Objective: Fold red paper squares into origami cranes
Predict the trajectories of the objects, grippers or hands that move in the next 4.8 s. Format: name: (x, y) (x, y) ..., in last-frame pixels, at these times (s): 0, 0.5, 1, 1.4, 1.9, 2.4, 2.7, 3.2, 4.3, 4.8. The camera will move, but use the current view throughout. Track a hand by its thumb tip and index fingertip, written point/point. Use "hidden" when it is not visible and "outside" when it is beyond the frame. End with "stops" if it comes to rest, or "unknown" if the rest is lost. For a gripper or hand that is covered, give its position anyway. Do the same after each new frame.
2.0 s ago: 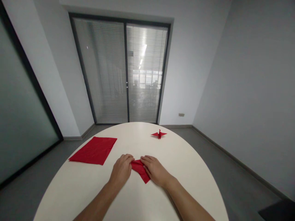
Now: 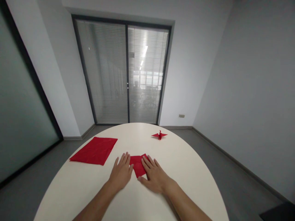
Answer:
partly folded red origami paper: (139, 165) (140, 164) (139, 162) (140, 162) (140, 160) (139, 158) (139, 161) (143, 160) (144, 164) (142, 163)
left hand: (132, 165)/(131, 155) (137, 168)/(140, 160) (139, 174)/(140, 159) (138, 172)/(140, 161) (133, 163)/(137, 162) (132, 157)/(134, 157) (131, 155)/(132, 152) (138, 164)/(139, 154) (138, 170)/(140, 159) (137, 170)/(141, 160)
right hand: (139, 178)/(141, 159) (146, 173)/(142, 160) (148, 168)/(143, 170) (149, 166)/(146, 168) (149, 164)/(147, 165) (148, 159)/(146, 162) (147, 155)/(147, 161) (151, 155)/(150, 161) (145, 167)/(147, 153) (144, 173)/(143, 156)

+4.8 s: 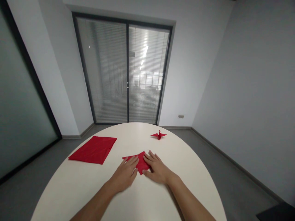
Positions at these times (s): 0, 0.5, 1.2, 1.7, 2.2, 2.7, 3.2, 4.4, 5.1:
left hand: (136, 169)/(140, 160) (135, 170)/(139, 159) (135, 171)/(138, 160) (135, 164)/(137, 162) (133, 164)/(135, 164) (134, 166)/(141, 167) (136, 167)/(139, 162) (137, 170)/(139, 159) (136, 171)/(141, 161)
right hand: (144, 173)/(143, 156) (147, 166)/(143, 165) (148, 163)/(146, 166) (149, 161)/(148, 164) (148, 162)/(146, 164) (148, 163)/(144, 164) (144, 173)/(141, 174) (153, 169)/(142, 165) (151, 165)/(144, 161)

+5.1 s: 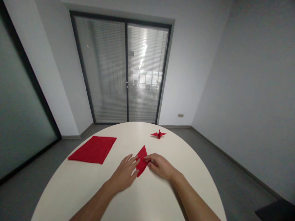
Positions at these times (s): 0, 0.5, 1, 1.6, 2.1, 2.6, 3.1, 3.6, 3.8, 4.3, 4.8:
left hand: (136, 170)/(141, 160) (135, 172)/(142, 160) (137, 174)/(144, 165) (140, 180)/(146, 172) (140, 176)/(140, 183) (138, 172)/(143, 173) (138, 171)/(142, 171) (137, 166)/(139, 154) (137, 165)/(138, 154) (137, 165)/(140, 157) (136, 165)/(140, 158)
right hand: (151, 164)/(144, 160) (147, 163)/(143, 152) (145, 160)/(143, 161) (145, 164)/(139, 159) (145, 165)/(139, 158) (143, 172)/(140, 158) (142, 177)/(139, 159) (141, 178)/(137, 155) (143, 169)/(138, 155) (146, 166)/(141, 154) (150, 167)/(141, 160)

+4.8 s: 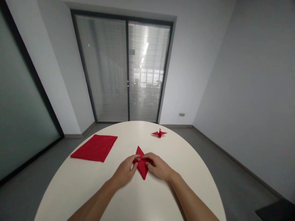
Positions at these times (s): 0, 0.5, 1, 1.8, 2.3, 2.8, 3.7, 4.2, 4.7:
partly folded red origami paper: (142, 163) (142, 163) (143, 163) (142, 166) (142, 166) (142, 169) (142, 166) (139, 164) (138, 164)
left hand: (136, 164)/(140, 156) (136, 163)/(140, 157) (137, 163)/(140, 157) (134, 158)/(134, 161) (137, 157)/(137, 159) (134, 157)/(134, 150) (136, 164)/(140, 156) (134, 163)/(137, 155) (134, 164)/(138, 154)
right hand: (150, 165)/(142, 159) (152, 167)/(143, 161) (150, 163)/(146, 162) (144, 156)/(145, 157) (143, 155)/(144, 156) (140, 161)/(139, 156) (139, 166)/(137, 156) (136, 174)/(136, 158) (139, 172)/(135, 159)

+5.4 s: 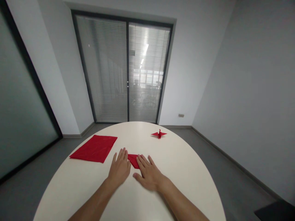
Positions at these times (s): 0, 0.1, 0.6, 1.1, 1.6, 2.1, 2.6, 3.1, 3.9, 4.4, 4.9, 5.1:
partly folded red origami paper: (136, 161) (136, 161) (140, 161) (139, 161) (142, 160) (141, 160) (143, 157) (143, 155) (141, 152) stops
left hand: (128, 160)/(129, 151) (130, 161)/(134, 150) (135, 167)/(139, 157) (132, 165)/(133, 155) (136, 169)/(140, 158) (135, 168)/(136, 159) (135, 164)/(138, 160) (137, 165)/(140, 156) (136, 157)/(138, 157) (134, 154)/(136, 156) (132, 158)/(138, 156) (133, 160)/(138, 157)
right hand: (134, 174)/(136, 158) (135, 175)/(136, 158) (140, 170)/(143, 154) (139, 171)/(139, 157) (142, 168)/(141, 155) (142, 167)/(140, 155) (146, 164)/(141, 153) (141, 161)/(141, 151) (144, 156)/(139, 152) (144, 151)/(142, 153) (143, 150)/(143, 152) (141, 155)/(138, 153)

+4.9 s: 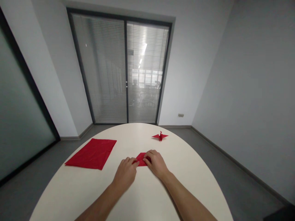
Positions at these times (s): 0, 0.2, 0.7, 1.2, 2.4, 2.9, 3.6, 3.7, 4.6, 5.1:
left hand: (133, 167)/(140, 165) (134, 169)/(140, 165) (136, 172)/(142, 169) (137, 172)/(145, 170) (138, 172)/(145, 168) (136, 165)/(141, 164) (134, 166)/(141, 164) (136, 167)/(142, 164) (139, 174)/(141, 163) (138, 174)/(141, 162)
right hand: (145, 158)/(144, 160) (143, 164)/(139, 161) (143, 169)/(138, 158) (145, 165)/(142, 162) (147, 172)/(139, 168) (148, 167)/(142, 167) (149, 165)/(140, 162) (149, 164)/(141, 162) (146, 171)/(149, 158) (139, 177)/(140, 159)

